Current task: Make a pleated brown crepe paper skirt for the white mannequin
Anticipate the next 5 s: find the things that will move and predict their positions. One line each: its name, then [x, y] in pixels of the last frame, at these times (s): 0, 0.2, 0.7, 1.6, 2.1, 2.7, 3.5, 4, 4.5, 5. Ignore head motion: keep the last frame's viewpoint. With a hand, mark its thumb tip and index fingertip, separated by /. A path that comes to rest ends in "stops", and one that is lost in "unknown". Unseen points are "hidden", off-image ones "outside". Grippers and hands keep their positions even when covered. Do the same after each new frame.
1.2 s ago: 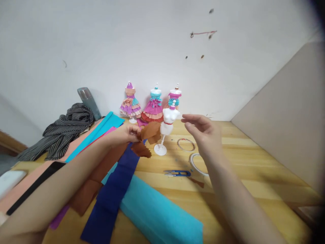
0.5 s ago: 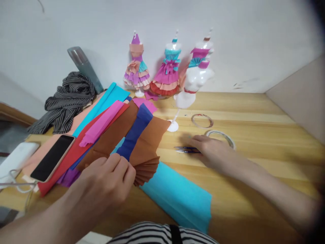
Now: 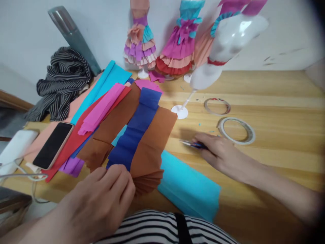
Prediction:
pleated brown crepe paper: [144, 178] [142, 179] [137, 185] [138, 187] stops
blue thread snips: [195, 144] [185, 167] [191, 185] [186, 182] [185, 183] [183, 184] [183, 183] [184, 179] [180, 181] [175, 180]
left hand: [125, 184]/[129, 180] [124, 192]/[131, 180] [111, 205]/[126, 188] [115, 208]/[129, 190] [116, 208]/[129, 191] [118, 208]/[130, 190] [120, 209]/[129, 187] stops
right hand: [198, 149]/[191, 149] [184, 168]/[183, 178] [182, 183]/[184, 198] [174, 178]/[179, 195] [172, 177]/[179, 200] [173, 179]/[182, 201] [172, 178]/[182, 200] [172, 175]/[180, 194] [169, 176]/[180, 197] [165, 175]/[180, 195]

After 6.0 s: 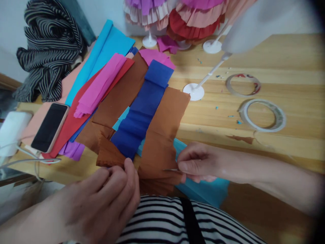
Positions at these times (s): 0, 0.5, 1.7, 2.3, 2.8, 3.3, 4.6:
pleated brown crepe paper: [145, 178] [145, 178] [146, 180] [149, 181] [150, 183] [150, 184] [153, 186]
blue thread snips: [179, 170] [181, 170] [174, 168] [179, 169] [176, 170] [180, 166] [171, 171]
left hand: [126, 202]/[137, 177] [128, 200]/[138, 174] [129, 193]/[138, 173] [132, 195]/[140, 173] [136, 195]/[142, 174] [135, 188]/[141, 175] [139, 197]/[144, 178]
right hand: [172, 171]/[183, 184] [176, 172]/[185, 182] [167, 170]/[185, 176] [175, 169]/[193, 178] [170, 172]/[189, 179] [170, 171]/[186, 180] [166, 175]/[182, 177]

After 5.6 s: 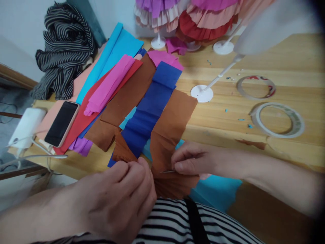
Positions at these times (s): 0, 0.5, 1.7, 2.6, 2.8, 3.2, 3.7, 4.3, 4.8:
pleated brown crepe paper: [160, 184] [159, 182] outside [271, 17] [269, 17] [272, 13] [277, 8] [275, 11] [278, 1]
blue thread snips: [172, 171] hidden [171, 139] [182, 135] stops

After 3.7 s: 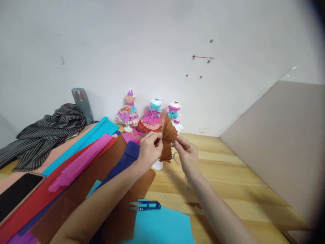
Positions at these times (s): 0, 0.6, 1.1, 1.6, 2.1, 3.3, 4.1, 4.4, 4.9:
pleated brown crepe paper: [167, 140] [168, 140] [167, 138] [166, 138] [161, 137] [158, 137] [162, 140] stops
left hand: [158, 140]/[163, 140] [160, 140]/[163, 141] [159, 140]/[164, 141] [160, 139]/[162, 138] [161, 135]/[158, 134] [156, 127]/[153, 125] [158, 135]/[157, 136] [155, 136]/[157, 138] [158, 139]/[160, 140]
right hand: [173, 141]/[170, 138] [174, 141]/[172, 137] [173, 141]/[172, 137] [175, 140]/[173, 137] [180, 137]/[173, 136] [166, 164]/[163, 158] [164, 161]/[167, 166] [164, 161]/[166, 163] [165, 156]/[167, 159]

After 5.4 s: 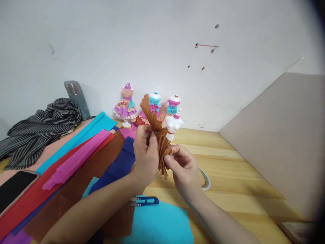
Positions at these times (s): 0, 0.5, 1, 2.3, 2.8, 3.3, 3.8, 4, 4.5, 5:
pleated brown crepe paper: [160, 137] [165, 137] [166, 137] [169, 139] [169, 140] [170, 140] [171, 141] stops
right hand: [165, 155]/[167, 158] [163, 155]/[165, 149] [163, 153]/[166, 151] [170, 147]/[172, 149] [170, 149]/[171, 154] [173, 147]/[174, 148] [173, 148]/[173, 150] [173, 150]/[172, 153] [175, 145]/[177, 146] [173, 147]/[174, 145]

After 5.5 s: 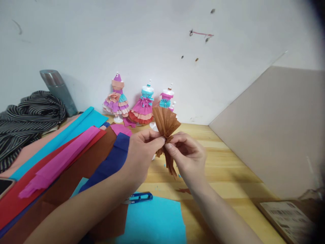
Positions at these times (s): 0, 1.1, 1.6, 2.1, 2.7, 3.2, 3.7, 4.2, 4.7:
right hand: [166, 143]/[169, 146] [166, 144]/[169, 148] [168, 144]/[168, 147] [168, 145]/[167, 149] [171, 141]/[172, 143] [167, 142]/[170, 142] [164, 144]/[167, 143] [164, 146]/[166, 143] [160, 146]/[167, 134]

